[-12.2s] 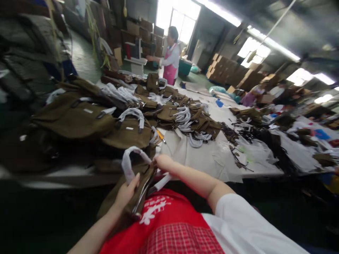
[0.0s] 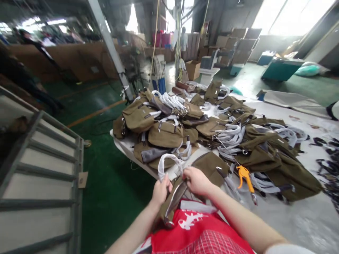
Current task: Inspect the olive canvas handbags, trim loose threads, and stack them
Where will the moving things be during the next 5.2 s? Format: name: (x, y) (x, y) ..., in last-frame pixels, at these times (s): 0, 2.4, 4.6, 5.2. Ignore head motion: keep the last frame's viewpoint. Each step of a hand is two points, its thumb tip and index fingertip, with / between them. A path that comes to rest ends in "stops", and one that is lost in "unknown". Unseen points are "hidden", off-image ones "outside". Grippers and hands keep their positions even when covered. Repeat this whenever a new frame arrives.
olive canvas handbag: (171, 201) (153, 202) (124, 171) (201, 164)
orange air blow gun: (244, 176) (244, 176) (214, 197) (293, 221)
left hand: (168, 172)/(167, 188) (143, 190)/(148, 185) (104, 180)/(100, 180) (212, 189)/(213, 174)

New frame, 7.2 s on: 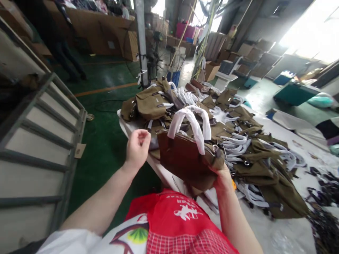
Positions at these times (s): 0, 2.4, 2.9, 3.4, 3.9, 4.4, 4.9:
olive canvas handbag: (188, 159) (184, 163) (183, 161) (182, 159) (194, 166) (191, 170) (189, 171)
right hand: (209, 164)/(211, 153) (202, 191)/(196, 183) unknown

